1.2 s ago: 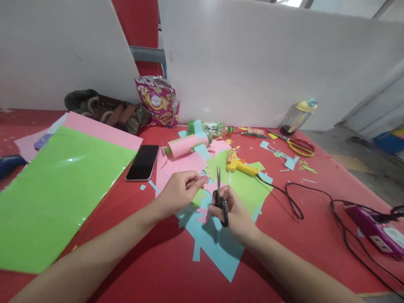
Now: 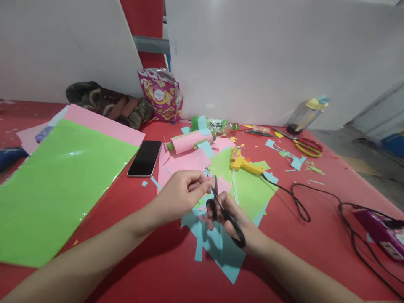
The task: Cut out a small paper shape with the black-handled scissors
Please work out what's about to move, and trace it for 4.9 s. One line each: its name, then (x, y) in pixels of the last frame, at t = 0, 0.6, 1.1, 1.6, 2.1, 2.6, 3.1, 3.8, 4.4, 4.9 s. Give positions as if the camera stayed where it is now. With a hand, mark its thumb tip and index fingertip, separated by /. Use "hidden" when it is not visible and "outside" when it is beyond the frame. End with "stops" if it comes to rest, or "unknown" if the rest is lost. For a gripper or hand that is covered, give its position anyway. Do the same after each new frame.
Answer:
black-handled scissors: (219, 207) (220, 207) (220, 206) (219, 207) (218, 208) (218, 208) (217, 209) (217, 210) (228, 198) (231, 196)
small green paper piece: (213, 183) (214, 184) (214, 183) (213, 181) (211, 182) (209, 183) (207, 184) (206, 184) (214, 191) (217, 203)
left hand: (213, 183)/(205, 195) (213, 185)/(205, 196) (214, 184)/(208, 194) (214, 183)/(208, 194) (212, 184)/(205, 196) (211, 185)/(204, 195) (208, 185)/(202, 195) (207, 185)/(201, 194) (214, 192)/(207, 201) (220, 202)/(213, 217)
right hand: (231, 226)/(222, 212) (232, 225)/(223, 212) (232, 223)/(222, 211) (228, 219)/(222, 211) (226, 222)/(222, 213) (224, 222)/(221, 213) (224, 222)/(222, 213) (222, 222)/(221, 212) (218, 210)/(229, 199) (218, 205)/(233, 197)

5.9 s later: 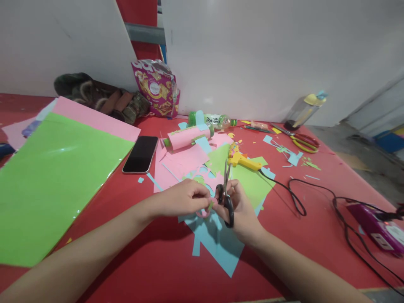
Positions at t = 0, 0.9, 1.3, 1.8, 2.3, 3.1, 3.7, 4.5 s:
black-handled scissors: (225, 194) (213, 201) stops
small green paper piece: (211, 205) (201, 170) (205, 178) (208, 180) (209, 183) (207, 183) (212, 183) (210, 185)
left hand: (212, 201)/(208, 216) (200, 171)/(193, 182) (205, 179)/(197, 190) (208, 182)/(201, 193) (209, 182)/(201, 194) (208, 182)/(201, 196) (212, 180)/(206, 197) (212, 183)/(204, 198)
right hand: (210, 206)/(228, 193) (217, 212)/(215, 201) (220, 214)/(216, 202) (220, 213)/(214, 196) (223, 213)/(214, 200) (219, 214)/(214, 201) (228, 212)/(217, 201) (226, 213)/(216, 202)

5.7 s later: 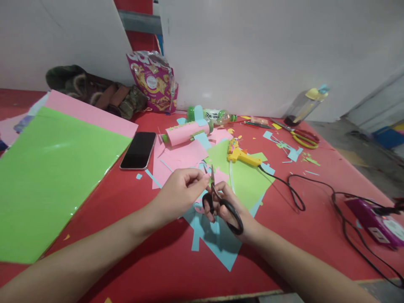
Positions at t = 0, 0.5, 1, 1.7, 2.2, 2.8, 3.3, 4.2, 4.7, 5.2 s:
black-handled scissors: (216, 198) (216, 198) (215, 198) (214, 198) (215, 197) (225, 186) (222, 191) (233, 183) (227, 185) (228, 184)
small green paper piece: (210, 180) (211, 180) (210, 180) (210, 180) (210, 180) (214, 193) (211, 204) (217, 194) (213, 199) (211, 197)
left hand: (211, 176)/(206, 193) (210, 177)/(208, 193) (210, 177)/(207, 194) (210, 177)/(205, 194) (210, 177)/(206, 193) (216, 187)/(208, 204) (205, 207)/(193, 208) (215, 193)/(213, 206) (211, 200)/(207, 214) (204, 192)/(206, 202)
right hand: (224, 208)/(215, 197) (223, 208)/(216, 199) (219, 208)/(215, 198) (217, 208)/(214, 197) (215, 206)/(215, 195) (221, 195)/(226, 182) (207, 212)/(222, 187) (219, 191)/(233, 179) (211, 200)/(227, 181) (213, 196)/(228, 181)

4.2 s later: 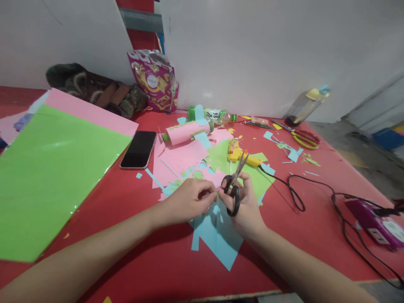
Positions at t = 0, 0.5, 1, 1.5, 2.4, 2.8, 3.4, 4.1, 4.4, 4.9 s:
black-handled scissors: (233, 183) (227, 185) (228, 184) (228, 185) (213, 197) stops
small green paper piece: (217, 194) (213, 199) (211, 197) (212, 198) (205, 172) stops
left hand: (216, 193)/(213, 205) (211, 200)/(207, 214) (205, 192)/(206, 201) (211, 198)/(208, 208) (201, 175)/(200, 183) stops
right hand: (219, 191)/(234, 179) (212, 199)/(228, 181) (213, 196)/(229, 181) (212, 197)/(228, 180) (212, 206)/(211, 192) (216, 207)/(212, 194) stops

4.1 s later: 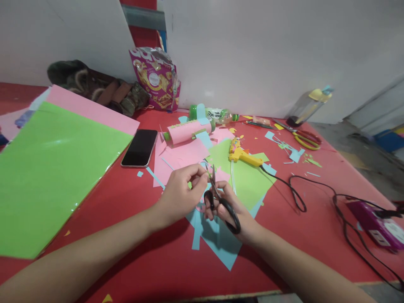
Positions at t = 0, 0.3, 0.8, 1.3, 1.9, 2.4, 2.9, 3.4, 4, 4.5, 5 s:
black-handled scissors: (217, 196) (217, 196) (216, 197) (215, 196) (215, 196) (233, 185) (234, 184) (235, 185) (217, 192) (216, 196) (216, 196)
small green paper piece: (210, 175) (210, 174) (208, 174) (207, 173) (205, 172) (217, 190) (217, 195) (219, 193) (206, 165) (210, 172) (210, 175)
left hand: (206, 175)/(205, 185) (205, 176)/(204, 186) (204, 175)/(204, 184) (204, 175)/(199, 185) (205, 173)/(201, 182) (212, 189)/(210, 201) (214, 196)/(209, 206) (218, 193)/(212, 207) (206, 167)/(200, 179) (210, 171)/(199, 184) (211, 174)/(203, 187)
right hand: (219, 208)/(214, 194) (221, 206)/(215, 193) (218, 207)/(215, 193) (217, 207)/(214, 194) (216, 201)/(213, 193) (217, 193)/(232, 180) (218, 192)/(234, 180) (218, 193)/(234, 181) (212, 200)/(217, 186) (219, 208)/(214, 191) (218, 209)/(215, 191)

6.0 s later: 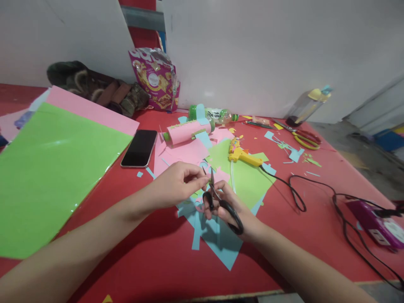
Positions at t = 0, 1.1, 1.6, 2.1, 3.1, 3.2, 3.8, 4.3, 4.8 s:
black-handled scissors: (216, 198) (217, 197) (217, 198) (216, 200) (216, 205) (216, 205) (216, 205) (217, 207) (215, 200)
small green paper piece: (210, 179) (213, 181) (213, 182) (213, 183) (214, 186) (214, 187) (215, 188) (215, 190) (213, 184)
left hand: (211, 179)/(203, 192) (213, 178)/(210, 193) (211, 180)/(207, 197) (210, 181)/(205, 200) (212, 184)/(209, 202) (211, 185)/(210, 201) (211, 186)/(207, 204) (211, 187)/(205, 206) (211, 184)/(206, 201)
right hand: (219, 211)/(215, 194) (221, 208)/(217, 195) (218, 208)/(216, 195) (214, 211)/(213, 198) stops

